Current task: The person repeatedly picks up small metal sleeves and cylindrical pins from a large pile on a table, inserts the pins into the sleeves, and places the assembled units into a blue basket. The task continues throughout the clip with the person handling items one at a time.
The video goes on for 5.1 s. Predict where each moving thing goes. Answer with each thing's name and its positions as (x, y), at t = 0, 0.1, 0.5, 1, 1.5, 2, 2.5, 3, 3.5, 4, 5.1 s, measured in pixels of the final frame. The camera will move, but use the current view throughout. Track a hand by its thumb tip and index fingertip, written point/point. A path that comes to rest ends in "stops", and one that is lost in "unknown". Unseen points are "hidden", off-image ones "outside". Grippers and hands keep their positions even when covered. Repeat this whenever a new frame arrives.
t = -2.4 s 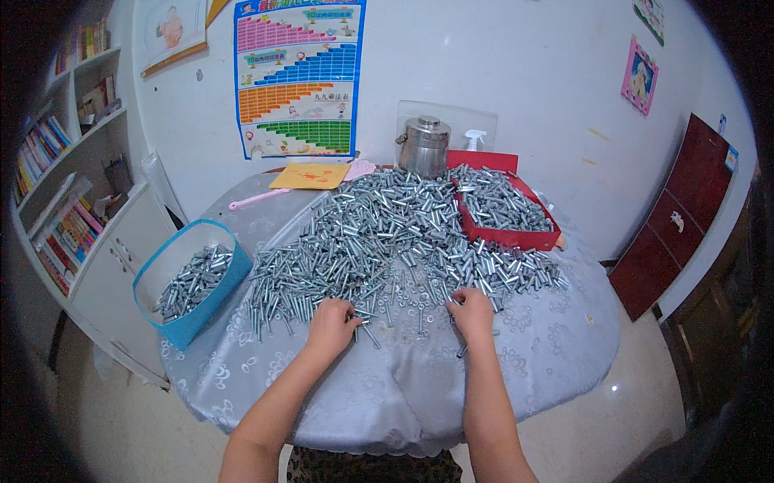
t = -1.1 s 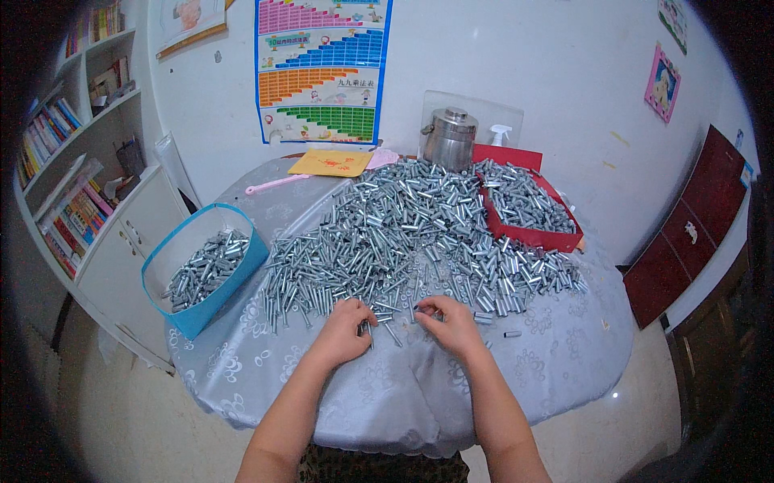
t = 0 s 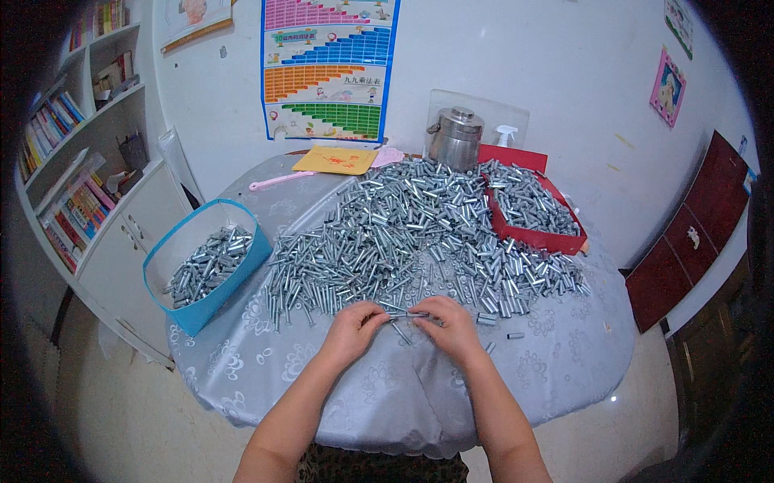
steel bolt: (394, 316) (394, 316) (395, 325) (382, 306) (388, 308) (390, 311) (393, 316) (392, 316) (393, 306) stops
steel sleeve: (418, 315) (417, 315) (403, 325) (385, 305) (391, 308) (392, 311) (395, 315) (394, 315) (395, 305) stops
small steel washer: hidden hidden hidden hidden hidden (435, 314) (413, 312) (406, 313) hidden hidden hidden
left hand: (385, 319)/(382, 316) (386, 319)/(382, 316) (392, 317)/(395, 304) (372, 305)/(380, 302) (378, 307)/(384, 303) (382, 309)/(388, 306) stops
right hand: (418, 322)/(415, 310) (418, 323)/(415, 310) (403, 332)/(402, 319) (454, 296)/(456, 290) (444, 312)/(446, 307) (439, 316)/(445, 309) (418, 314)/(418, 309) (411, 317)/(410, 310) (430, 308)/(430, 303) (426, 316)/(429, 312) (441, 303)/(442, 294)

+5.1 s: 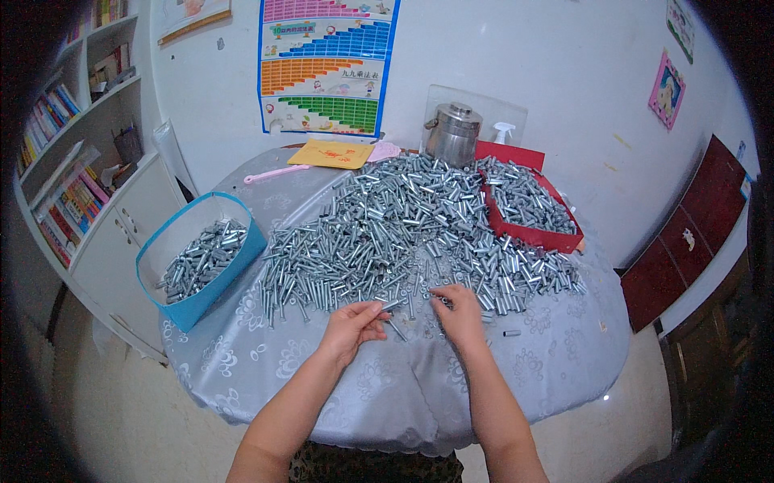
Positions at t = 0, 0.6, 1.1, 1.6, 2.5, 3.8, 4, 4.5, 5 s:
steel bolt: (389, 305) (391, 307) (392, 310) (393, 310) (393, 313) (353, 282) hidden hidden hidden
steel sleeve: (392, 304) (393, 306) (394, 310) (394, 310) (394, 313) (354, 281) hidden hidden hidden
steel bolt: (397, 331) (397, 331) (397, 331) (397, 331) (397, 331) (395, 327) (394, 328) (405, 313) (395, 305)
small hex nut: (432, 293) (419, 299) (407, 307) (409, 307) (410, 312) (364, 277) hidden hidden hidden
left hand: (377, 305)/(384, 307) (379, 307)/(386, 309) (379, 308)/(385, 311) (377, 307)/(384, 313) (380, 307)/(385, 314) (339, 283)/(343, 282) (277, 264)/(278, 259) (278, 273)/(277, 261) (382, 307)/(383, 304)
right hand: (438, 300)/(438, 290) (421, 306)/(423, 297) (412, 314)/(409, 302) (411, 315)/(412, 303) (417, 304)/(409, 313) (401, 326)/(407, 322) (399, 333)/(404, 326) (409, 318)/(412, 312) (426, 306)/(427, 301)

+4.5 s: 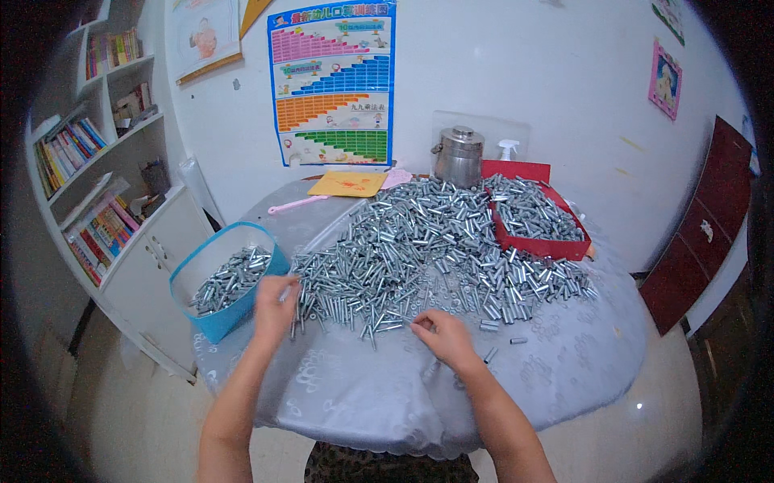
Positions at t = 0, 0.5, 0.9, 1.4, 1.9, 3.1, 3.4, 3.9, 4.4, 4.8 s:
steel bolt: (410, 324) (401, 317) (391, 314) (396, 321) (405, 332) (391, 320) (393, 321) stops
steel sleeve: hidden hidden (488, 321) (424, 322) (411, 332) (395, 320) (396, 321) stops
small steel washer: hidden hidden hidden hidden hidden hidden hidden hidden (443, 308) (417, 320)
left hand: (297, 291)/(296, 281) (392, 320)/(393, 317) (379, 316)/(380, 314) (383, 318)/(386, 316) (398, 329)/(406, 327) (382, 316)/(390, 318) (384, 317)/(391, 318) stops
right hand: (416, 329)/(420, 324) (432, 318)/(434, 313) (489, 330)/(489, 324) (421, 329)/(425, 318) (405, 337)/(405, 326) (461, 305)/(456, 297) (460, 308)/(461, 301) (458, 314)/(461, 307) (447, 311)/(450, 306) (420, 324)/(420, 319)

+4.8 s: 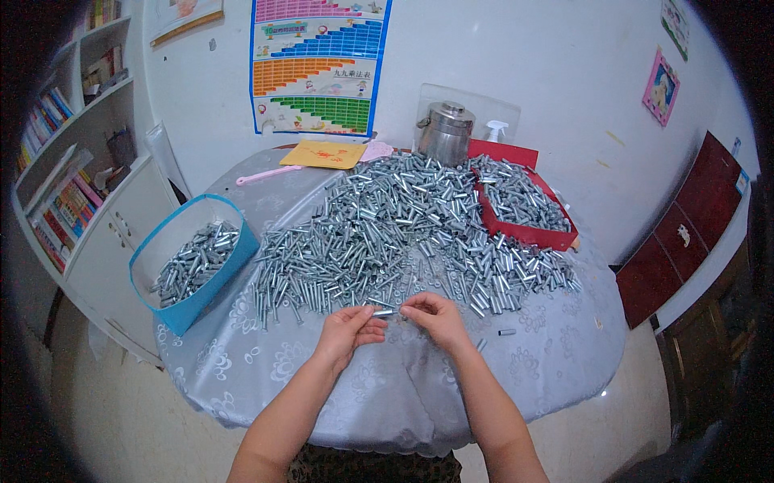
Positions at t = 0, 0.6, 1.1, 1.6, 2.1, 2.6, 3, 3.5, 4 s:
small hex nut: hidden hidden hidden hidden (422, 310) (402, 306) (407, 314) (397, 302) (394, 305)
right hand: (405, 312)/(405, 307) (424, 302)/(424, 297) (412, 306)/(416, 304) (404, 308)/(402, 299) (427, 309)/(434, 303) (407, 314)/(406, 302) (410, 308)/(407, 316) (411, 304)/(399, 307) (406, 306)/(394, 313)

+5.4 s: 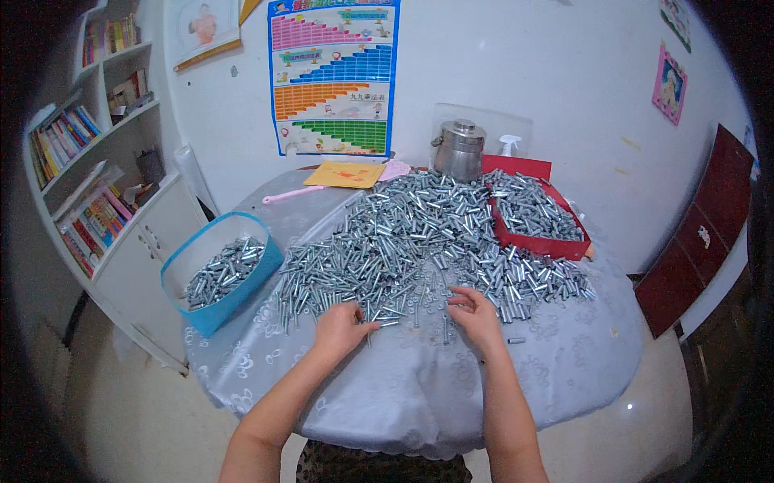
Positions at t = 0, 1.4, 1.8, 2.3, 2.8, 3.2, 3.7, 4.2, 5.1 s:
steel bolt: (368, 334) (401, 320) (397, 324) (387, 309) (388, 306) (388, 307) (390, 308) (401, 319) (403, 318)
steel sleeve: hidden (418, 319) (403, 326) (389, 308) (390, 306) (390, 305) (392, 307) (403, 318) (405, 317)
small steel washer: hidden hidden hidden hidden hidden (423, 289) (423, 309) (417, 314) (419, 314)
left hand: (373, 325)/(357, 321) (394, 320)/(393, 318) (398, 327)/(398, 326) (379, 311)/(379, 308) (380, 308)/(381, 307) (379, 309)/(380, 306) (381, 310)/(382, 308) (388, 318)/(391, 317) (388, 316)/(392, 321)
right hand: (450, 311)/(454, 291) (421, 326)/(413, 300) (404, 333)/(397, 311) (464, 295)/(465, 287) (423, 292)/(427, 286) (425, 296)/(427, 289) (427, 311)/(428, 307) (424, 316)/(421, 310) (426, 322)/(425, 315)

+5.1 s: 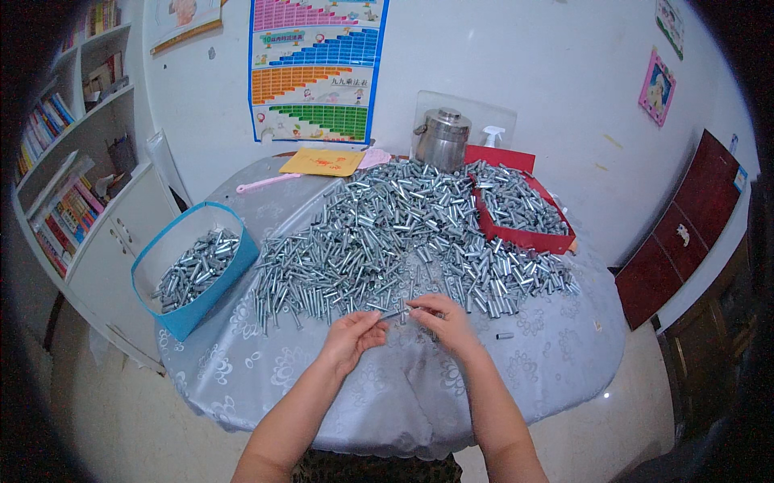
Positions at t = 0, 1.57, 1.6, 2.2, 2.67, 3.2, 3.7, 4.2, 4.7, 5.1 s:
steel bolt: (389, 315) (389, 314) (389, 314) (384, 309) (388, 314) (389, 319) (383, 312) (381, 312) (341, 284) (207, 252)
steel sleeve: (391, 314) (392, 313) (391, 313) (387, 308) (389, 313) (391, 319) (385, 312) (382, 312) (342, 283) (208, 251)
small hex nut: hidden (415, 308) (414, 308) (415, 298) (402, 309) (404, 318) (400, 308) (396, 309) hidden hidden
left hand: (373, 314)/(378, 319) (374, 313)/(378, 319) (373, 313)/(378, 318) (369, 310)/(375, 314) (373, 313)/(376, 318) (376, 314)/(377, 321) (369, 310)/(371, 315) (367, 309)/(369, 314) (329, 288)/(329, 288) (212, 259)/(209, 250)
right hand: (413, 319)/(412, 311) (421, 311)/(423, 306) (420, 312)/(423, 305) (417, 308)/(418, 298) (407, 319)/(405, 304) (409, 319)/(408, 319) (417, 305)/(404, 319) (415, 306)/(399, 315) (436, 292)/(421, 306) (483, 272)/(467, 275)

